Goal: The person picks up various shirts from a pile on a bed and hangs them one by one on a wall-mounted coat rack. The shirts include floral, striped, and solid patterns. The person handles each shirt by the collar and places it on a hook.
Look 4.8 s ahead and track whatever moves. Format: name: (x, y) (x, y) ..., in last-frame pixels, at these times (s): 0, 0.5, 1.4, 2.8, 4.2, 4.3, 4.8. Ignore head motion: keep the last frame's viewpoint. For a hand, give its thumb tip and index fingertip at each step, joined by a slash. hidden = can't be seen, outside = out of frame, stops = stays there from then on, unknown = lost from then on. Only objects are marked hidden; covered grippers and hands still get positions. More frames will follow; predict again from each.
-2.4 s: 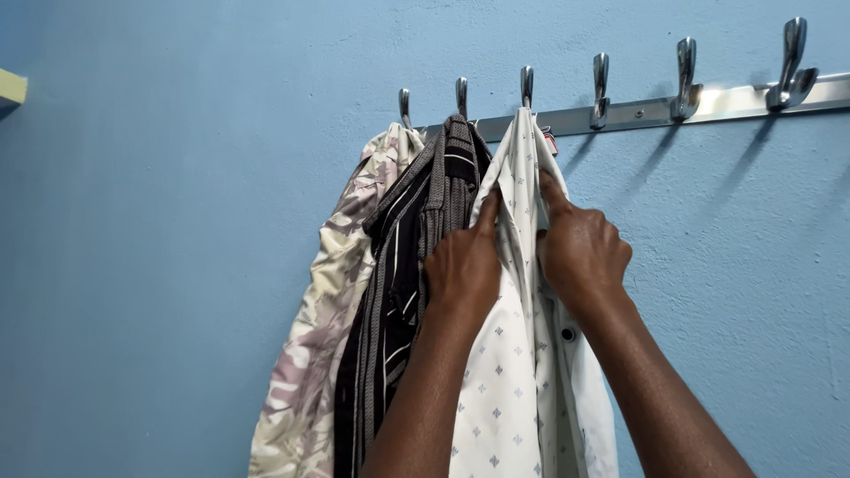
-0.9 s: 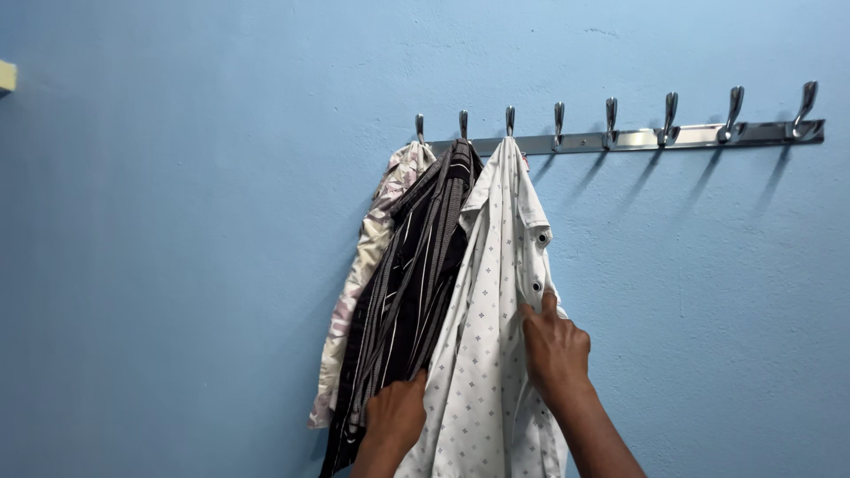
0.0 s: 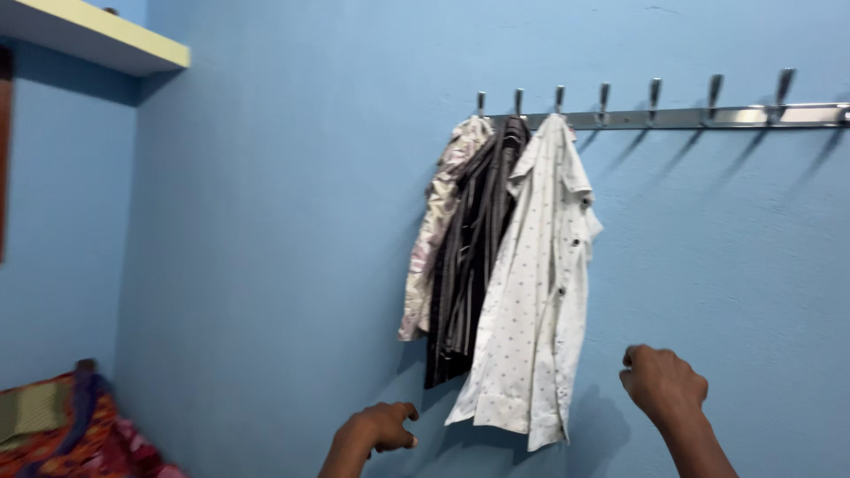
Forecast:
left hand: (413, 447)/(413, 417) outside/(261, 465) outside outside outside outside outside
right hand: (628, 374)/(629, 363) (504, 403)/(506, 393) outside outside outside outside outside

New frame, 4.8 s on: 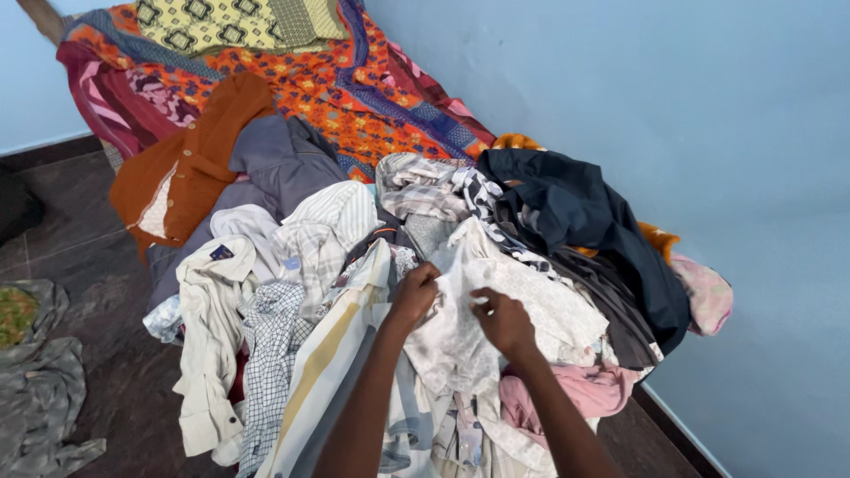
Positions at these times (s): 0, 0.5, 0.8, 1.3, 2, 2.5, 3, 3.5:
pale square-patterned shirt: (481, 312) (539, 340) (582, 343) outside hidden hidden hidden hidden
left hand: (436, 284)/(439, 280) (575, 284)/(586, 286) (651, 266)/(661, 267) outside unknown
right hand: (475, 308)/(474, 294) (567, 261)/(559, 232) (618, 266)/(595, 259) outside unknown

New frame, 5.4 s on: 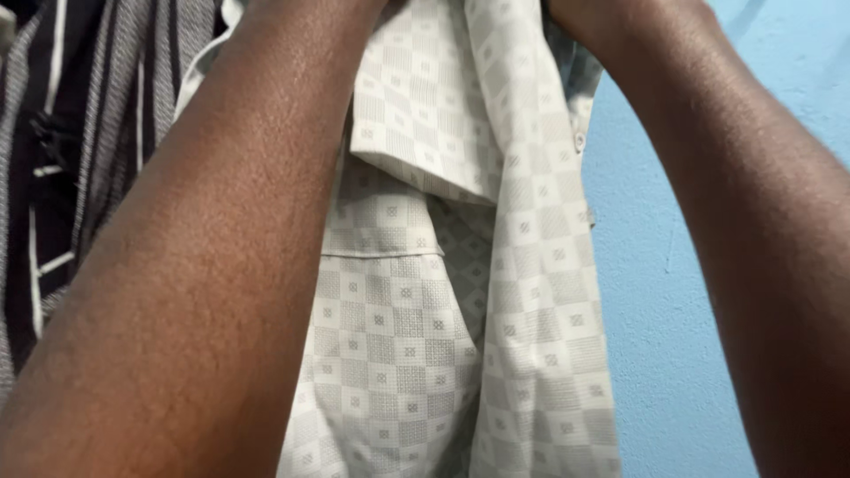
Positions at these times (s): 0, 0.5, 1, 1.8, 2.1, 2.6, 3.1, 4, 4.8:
pale square-patterned shirt: hidden hidden (471, 319) (462, 267) (484, 279) (534, 312) stops

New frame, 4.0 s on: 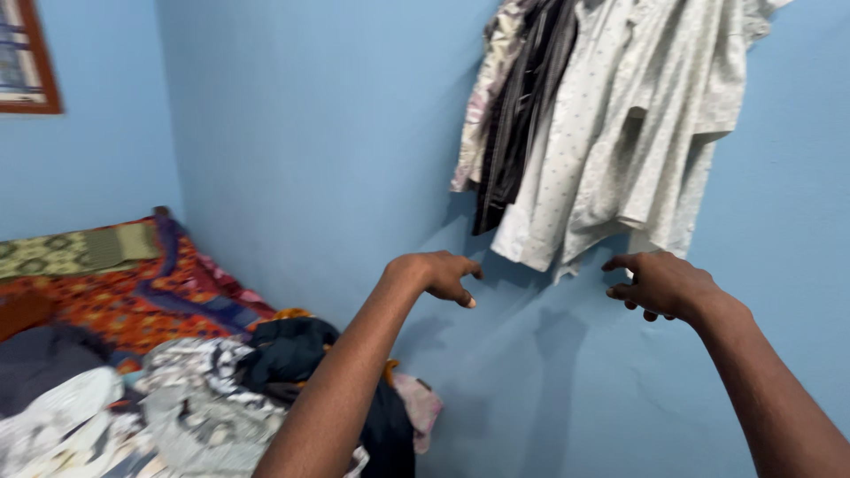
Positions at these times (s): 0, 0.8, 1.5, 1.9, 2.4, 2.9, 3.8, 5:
left hand: (469, 308)/(474, 276) (239, 361)/(252, 316) (49, 431)/(76, 397) (58, 468)/(68, 442) outside/(100, 463) (80, 464)/(87, 446) (91, 473)/(80, 470) outside
right hand: (613, 297)/(610, 275) (418, 306)/(417, 281) (211, 382)/(216, 359) (137, 438)/(142, 421) (105, 476)/(111, 462) outside/(117, 471) outside outside

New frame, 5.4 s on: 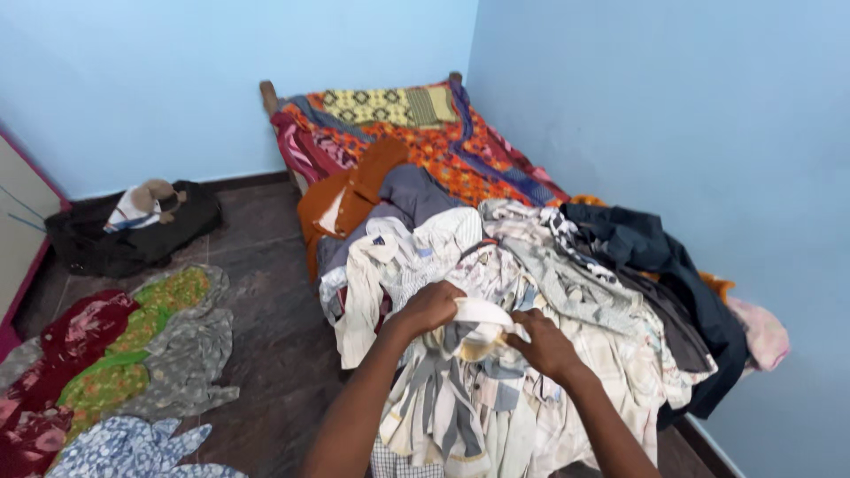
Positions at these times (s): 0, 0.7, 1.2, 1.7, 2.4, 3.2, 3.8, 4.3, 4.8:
yellow, grey and white striped shirt: (458, 392) outside hidden outside hidden hidden outside outside outside
left hand: (449, 310)/(459, 309) outside/(770, 105) outside unknown
right hand: (507, 335)/(512, 316) outside unknown

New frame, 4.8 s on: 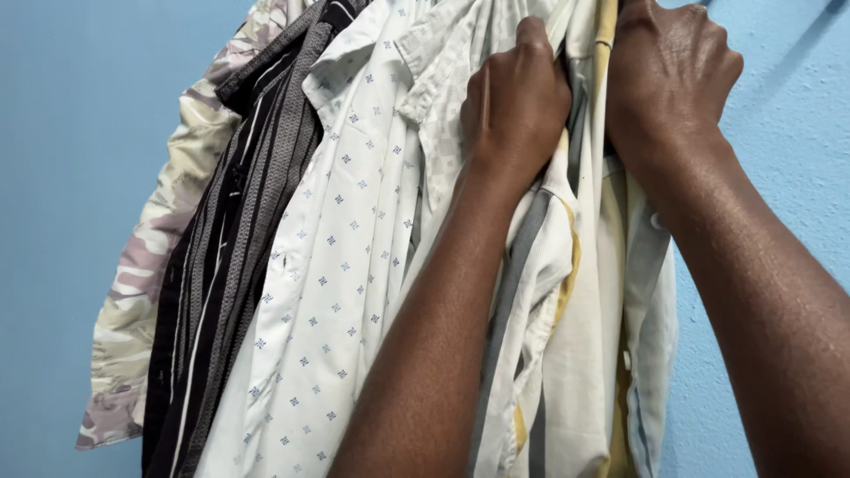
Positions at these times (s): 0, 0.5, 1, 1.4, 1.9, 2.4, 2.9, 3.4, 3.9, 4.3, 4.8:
pale square-patterned shirt: (438, 119) (438, 119) (492, 124) (489, 233) (449, 241) (457, 285) (496, 382) hidden hidden hidden hidden
yellow, grey and white striped shirt: (578, 285) (563, 284) (533, 323) (562, 339) (592, 343) (566, 355) (560, 390) (586, 362) (628, 456) hidden hidden
left hand: (547, 62)/(536, 35) (562, 108)/(539, 59) (506, 161)/(488, 119) (523, 152)/(459, 63) (399, 122)/(401, 95) (394, 169)/(391, 111) (400, 218)/(412, 157) (362, 415)/(383, 399) outside outside outside
right hand: (627, 35)/(632, 23) (642, 60)/(588, 10) (647, 98)/(619, 71) (626, 125)/(604, 107) (667, 164)/(631, 125) (575, 175)/(567, 159) (555, 236)/(547, 233) (562, 400)/(518, 358) outside outside unknown

